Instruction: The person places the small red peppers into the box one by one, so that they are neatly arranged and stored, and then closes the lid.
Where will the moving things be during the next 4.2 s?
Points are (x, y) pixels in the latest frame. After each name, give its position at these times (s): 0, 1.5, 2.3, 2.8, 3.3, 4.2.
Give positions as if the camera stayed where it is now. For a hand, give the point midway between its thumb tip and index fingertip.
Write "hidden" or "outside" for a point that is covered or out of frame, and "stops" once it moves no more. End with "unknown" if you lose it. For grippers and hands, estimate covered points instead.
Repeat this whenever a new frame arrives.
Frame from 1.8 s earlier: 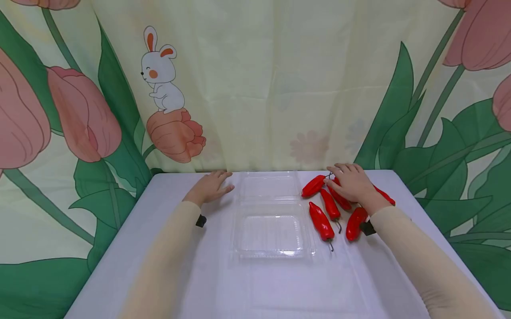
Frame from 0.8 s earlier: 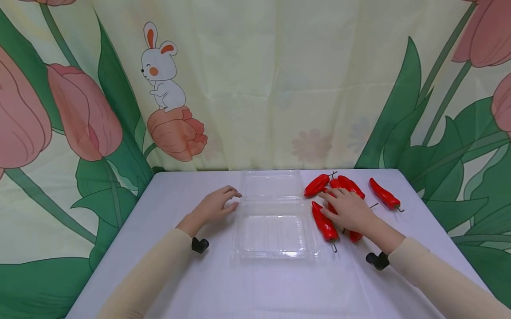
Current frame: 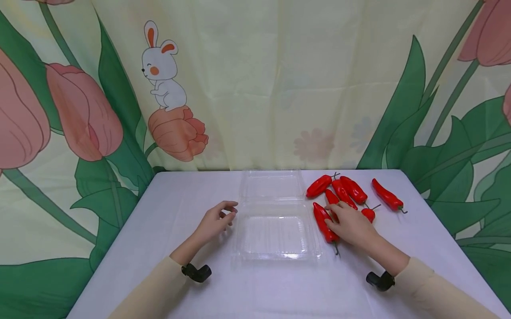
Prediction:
red pepper: (325, 223) (324, 235) (327, 227) (325, 217) (306, 217) (275, 224)
left hand: (238, 209) (237, 221) stops
right hand: (330, 218) (328, 231) (333, 222) (330, 211) (310, 211) (277, 217)

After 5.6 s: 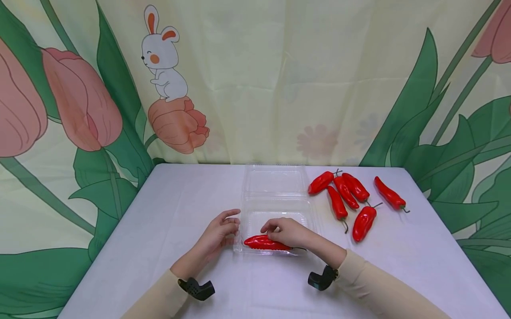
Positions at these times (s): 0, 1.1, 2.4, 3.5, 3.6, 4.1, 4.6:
right hand: (267, 238) (269, 230) (306, 202) (338, 202) (338, 203) (343, 205) (346, 203)

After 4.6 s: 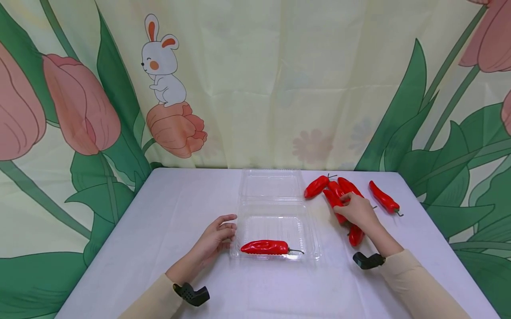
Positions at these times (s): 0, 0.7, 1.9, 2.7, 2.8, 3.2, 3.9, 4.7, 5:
red pepper: (335, 206) (335, 202) (304, 208) (279, 219) (276, 222) (273, 228) (263, 234) stops
right hand: (342, 207) (344, 201) (312, 206) (285, 217) (283, 219) (278, 227) (268, 233) (264, 232) (263, 232)

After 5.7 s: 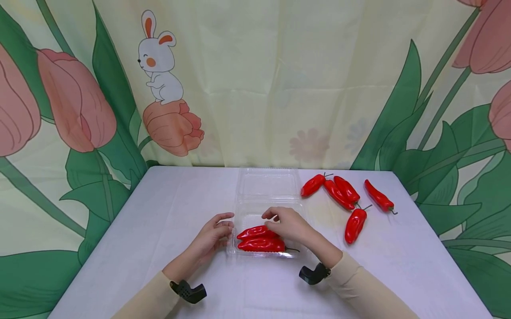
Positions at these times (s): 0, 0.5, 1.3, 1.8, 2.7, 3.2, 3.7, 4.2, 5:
red pepper: (354, 226) (354, 226) (354, 226) (354, 226) (354, 229) (353, 224) (351, 225) (349, 225) (342, 220)
right hand: (267, 224) (278, 217) (293, 210) (314, 207) (361, 219) (368, 221) (364, 220) (360, 216) (354, 204)

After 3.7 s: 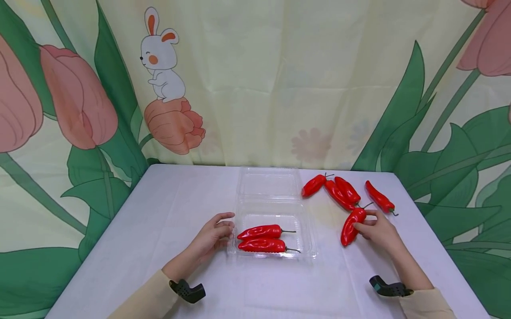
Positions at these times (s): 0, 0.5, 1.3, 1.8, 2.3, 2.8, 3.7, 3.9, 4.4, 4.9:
red pepper: (352, 226) (350, 226) (344, 220) (339, 209) (321, 202) (306, 202) (288, 210) (285, 212) (274, 216) (268, 219)
right hand: (365, 220) (361, 217) (355, 205) (354, 193) (339, 186) (322, 192) (300, 202) (297, 204) (287, 211) (282, 217)

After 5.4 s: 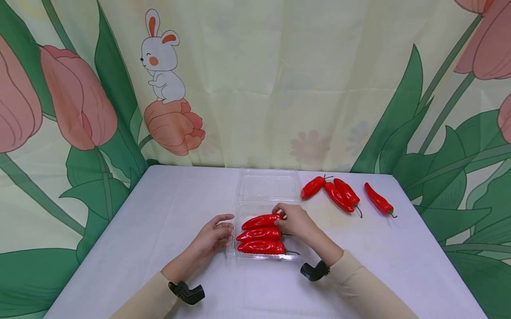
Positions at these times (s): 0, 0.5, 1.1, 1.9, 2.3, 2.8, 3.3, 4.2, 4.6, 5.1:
red pepper: (338, 198) (338, 198) (338, 198) (338, 198) (338, 198) hidden hidden (332, 209) (330, 211) (339, 210)
right hand: (276, 220) (271, 224) (274, 217) (284, 206) (296, 197) (316, 186) (329, 183) (330, 193) (333, 193) (336, 194)

